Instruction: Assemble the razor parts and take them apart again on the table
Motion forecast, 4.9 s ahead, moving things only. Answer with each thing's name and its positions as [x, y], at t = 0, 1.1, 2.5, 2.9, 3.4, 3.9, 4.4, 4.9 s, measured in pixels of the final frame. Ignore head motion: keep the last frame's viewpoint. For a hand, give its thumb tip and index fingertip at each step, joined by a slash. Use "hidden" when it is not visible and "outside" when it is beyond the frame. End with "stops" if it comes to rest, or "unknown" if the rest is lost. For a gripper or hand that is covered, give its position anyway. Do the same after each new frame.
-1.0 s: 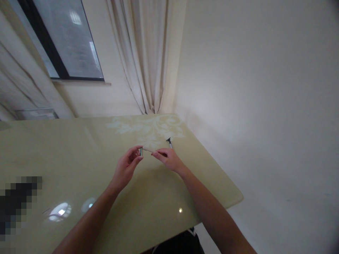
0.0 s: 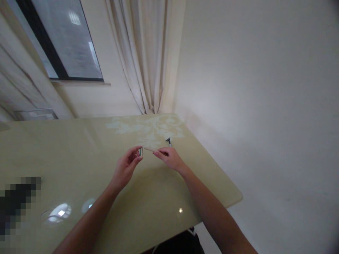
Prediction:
green and black razor cartridge: [140, 152] [139, 150] [141, 152] [139, 151] [141, 153] [151, 152] [160, 147] [161, 148]
white toothbrush with dark bristles: [156, 152] [151, 156] [152, 155] [152, 154] [152, 156] [177, 137] [182, 142] [181, 145]
left hand: [142, 156]/[142, 148] [141, 155]/[140, 147] [142, 155]/[142, 147] [141, 155]/[140, 147] [143, 156]/[142, 148] [152, 153]/[152, 150] [161, 149]/[160, 146] [161, 150]/[160, 147]
right hand: [153, 153]/[155, 160] [150, 157]/[149, 161] [151, 154]/[151, 159] [151, 156]/[151, 160] [151, 156]/[151, 161] [178, 136]/[174, 142] [181, 143]/[178, 147] [182, 146]/[180, 147]

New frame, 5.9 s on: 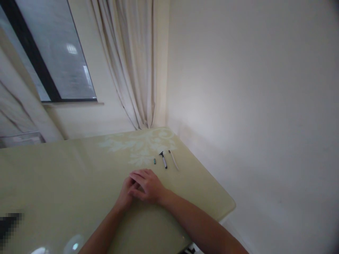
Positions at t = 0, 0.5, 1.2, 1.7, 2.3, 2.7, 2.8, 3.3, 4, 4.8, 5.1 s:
green and black razor cartridge: [155, 162] [155, 162] [152, 159] [104, 177] [102, 175] stops
white toothbrush with dark bristles: [174, 160] [174, 160] [174, 160] [174, 160] [174, 160] [174, 160] [174, 160] [174, 160] [161, 159] [124, 172] [125, 170]
black and silver razor handle: [164, 161] [164, 161] [162, 159] [162, 159] [142, 169] [116, 171] [115, 172] [113, 172] stops
green and black razor cartridge: [161, 153] [161, 153] [160, 153] [160, 153] [138, 162] [116, 163] [114, 163] [111, 164] stops
left hand: [144, 177]/[145, 176] [141, 175]/[143, 179] [153, 162]/[151, 158] [105, 178]/[104, 176] [104, 175]/[103, 173] [102, 175]/[103, 172] [103, 175]/[103, 172] [100, 173]/[101, 172] [116, 178]/[112, 187] [118, 176]/[112, 188] [121, 175]/[116, 186]
right hand: [129, 193]/[128, 175] [140, 173]/[141, 177] [162, 158]/[160, 158] [160, 163]/[159, 161] [144, 171]/[142, 169] [117, 175]/[116, 172] [115, 176]/[115, 172] [157, 159]/[157, 157] [162, 163]/[161, 159] [129, 171]/[135, 167] [152, 168]/[156, 172]

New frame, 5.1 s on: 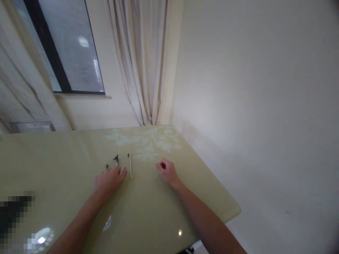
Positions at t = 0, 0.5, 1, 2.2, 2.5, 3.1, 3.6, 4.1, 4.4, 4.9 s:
black and silver razor handle: [118, 164] [118, 164] [117, 163] [154, 167] [157, 162] [152, 174] [152, 173] [168, 160] [176, 155] [177, 154]
green and black razor cartridge: [115, 157] [115, 157] [116, 157] [157, 153] [151, 157] [144, 171] [144, 171] [145, 164] [166, 157] [165, 155]
left hand: [126, 169]/[120, 179] [125, 168]/[121, 179] [118, 166]/[112, 174] [149, 177]/[145, 181] [141, 167]/[143, 166] [147, 179]/[149, 166] [146, 179]/[148, 167] [149, 168]/[147, 159] [166, 163]/[165, 155] [167, 160]/[164, 153]
right hand: [156, 165]/[160, 168] [148, 171]/[156, 175] [149, 171]/[156, 175] [155, 159]/[151, 166] [154, 161]/[154, 171] [149, 171]/[151, 182] [149, 171]/[153, 181] [168, 150]/[165, 166] [178, 145]/[173, 159] [180, 144]/[175, 158]

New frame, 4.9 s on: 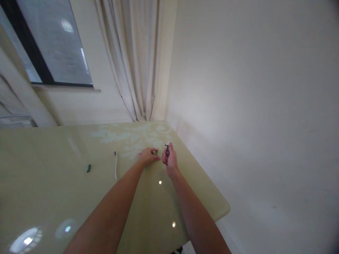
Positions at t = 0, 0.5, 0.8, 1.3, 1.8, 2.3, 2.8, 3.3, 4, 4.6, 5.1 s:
green and black razor cartridge: [89, 169] [90, 168] [91, 168] [115, 163] [134, 173] [134, 172] [133, 171] [133, 171] [128, 168] [127, 170] [127, 170]
black and silver razor handle: [167, 152] [156, 157] [146, 167] [146, 165] [147, 165] [147, 166] [146, 177] [147, 165] [145, 163] [140, 170] [140, 170]
left hand: [159, 158]/[157, 151] [114, 161]/[117, 162] [93, 168]/[88, 162] [118, 164]/[117, 159] [136, 175]/[137, 167] [134, 171]/[136, 163] [137, 172]/[139, 179] [138, 175]/[139, 162] [133, 170]/[134, 160] [131, 173]/[135, 162] [132, 174]/[134, 162]
right hand: [171, 142]/[166, 156] [159, 147]/[155, 162] [147, 156]/[146, 172] [138, 165]/[144, 172] [138, 170]/[137, 173] [136, 172]/[137, 174] [139, 182]/[135, 175] [137, 168]/[139, 172] [142, 162]/[139, 172] [136, 171]/[135, 181] [135, 172]/[137, 182]

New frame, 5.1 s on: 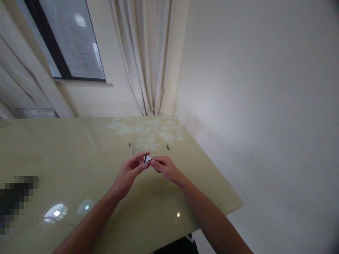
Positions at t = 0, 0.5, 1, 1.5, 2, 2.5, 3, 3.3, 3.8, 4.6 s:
green and black razor cartridge: [145, 159] [145, 160] [146, 159] [146, 159] [146, 160] [147, 161] [147, 162] [147, 160] [148, 159] [174, 136]
black and silver razor handle: [154, 161] [154, 161] [155, 160] [155, 160] [155, 160] [156, 161] [157, 162] [157, 161] [158, 161] [179, 144]
left hand: [147, 163]/[148, 153] [148, 164]/[148, 153] [149, 163]/[149, 153] [149, 164]/[150, 153] [150, 165]/[150, 153] [150, 165]/[150, 154] [150, 166]/[151, 156] [150, 166]/[151, 155] [150, 163]/[150, 155] [137, 160]/[129, 166]
right hand: [150, 162]/[152, 171] [149, 162]/[155, 171] [151, 162]/[153, 171] [151, 163]/[153, 171] [152, 162]/[156, 171] [151, 163]/[158, 172] [151, 164]/[153, 171] [151, 163]/[153, 170] [150, 161]/[155, 169] [178, 143]/[176, 147]

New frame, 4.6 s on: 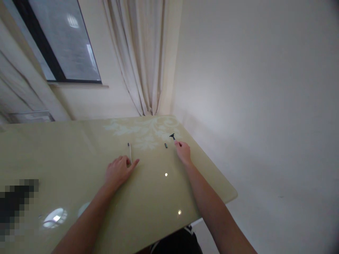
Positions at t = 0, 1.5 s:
left hand: [137, 160]/[129, 166] [154, 165]/[154, 170]
right hand: [176, 141]/[174, 145] [171, 137]/[166, 147]

